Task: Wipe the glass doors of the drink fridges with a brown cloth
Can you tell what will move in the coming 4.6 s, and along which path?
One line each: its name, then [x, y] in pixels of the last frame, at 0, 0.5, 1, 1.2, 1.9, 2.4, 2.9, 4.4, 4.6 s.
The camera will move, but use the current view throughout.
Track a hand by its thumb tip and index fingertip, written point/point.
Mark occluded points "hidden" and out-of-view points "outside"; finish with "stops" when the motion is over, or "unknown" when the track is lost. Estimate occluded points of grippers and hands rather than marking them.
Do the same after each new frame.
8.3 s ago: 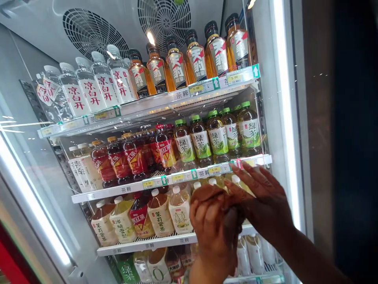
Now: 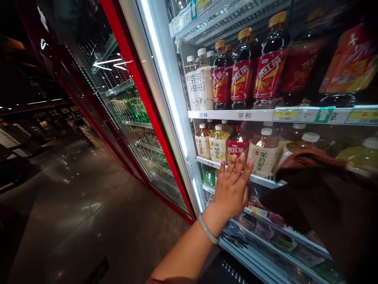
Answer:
brown cloth: hidden hidden [186, 148] [180, 151] [147, 107] [127, 100] [104, 36] [96, 33] [106, 74]
left hand: [244, 183]/[251, 162] [198, 165]/[199, 150] [178, 154]/[175, 139] [178, 155]/[175, 140] [149, 112]/[135, 92] [130, 94]/[125, 75] [106, 43]/[97, 15] [95, 47]/[82, 21] [94, 58]/[82, 36]

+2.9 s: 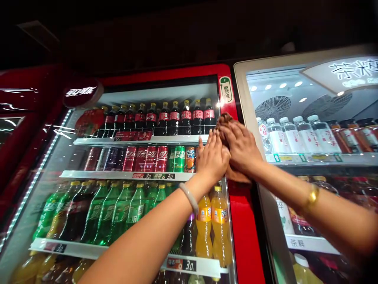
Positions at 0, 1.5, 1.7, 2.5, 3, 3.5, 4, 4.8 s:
brown cloth: [230, 146] [202, 137] [173, 164] [156, 141] [159, 139] [166, 155] [136, 159] hidden
left hand: [223, 149]/[221, 133] [178, 140]/[180, 124] [162, 146]/[165, 129] [130, 145]/[131, 129] [130, 148]/[133, 132] [130, 148]/[134, 133] [125, 150]/[129, 135] [72, 151]/[83, 138]
right hand: [221, 143]/[218, 129] [191, 131]/[192, 119] [170, 150]/[167, 139] [149, 131]/[153, 122] [153, 131]/[156, 123] [160, 145]/[160, 136] [133, 160]/[131, 147] unknown

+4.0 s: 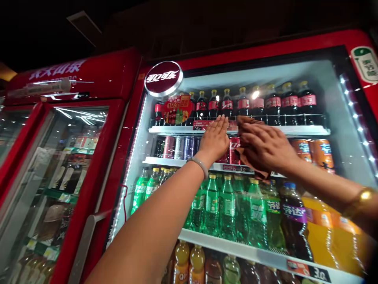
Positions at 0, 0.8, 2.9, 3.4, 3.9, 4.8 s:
brown cloth: [251, 146] hidden hidden hidden [144, 126] [130, 143]
left hand: [226, 135]/[227, 119] [167, 134]/[172, 121] unknown

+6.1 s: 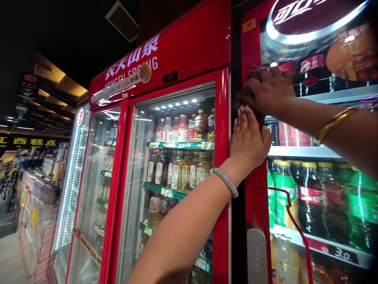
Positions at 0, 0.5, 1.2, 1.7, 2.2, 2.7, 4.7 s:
brown cloth: [253, 96] [256, 136] [257, 160] [259, 185] [295, 212] [348, 251] outside
left hand: [264, 127]/[250, 106] [262, 165]/[247, 141] [281, 214]/[254, 178] [280, 235]/[253, 195] [262, 235]/[258, 205] [293, 253]/[294, 223] outside
right hand: [240, 91]/[248, 81] [245, 136]/[247, 123] [252, 166]/[251, 154] [259, 193]/[252, 181] unknown

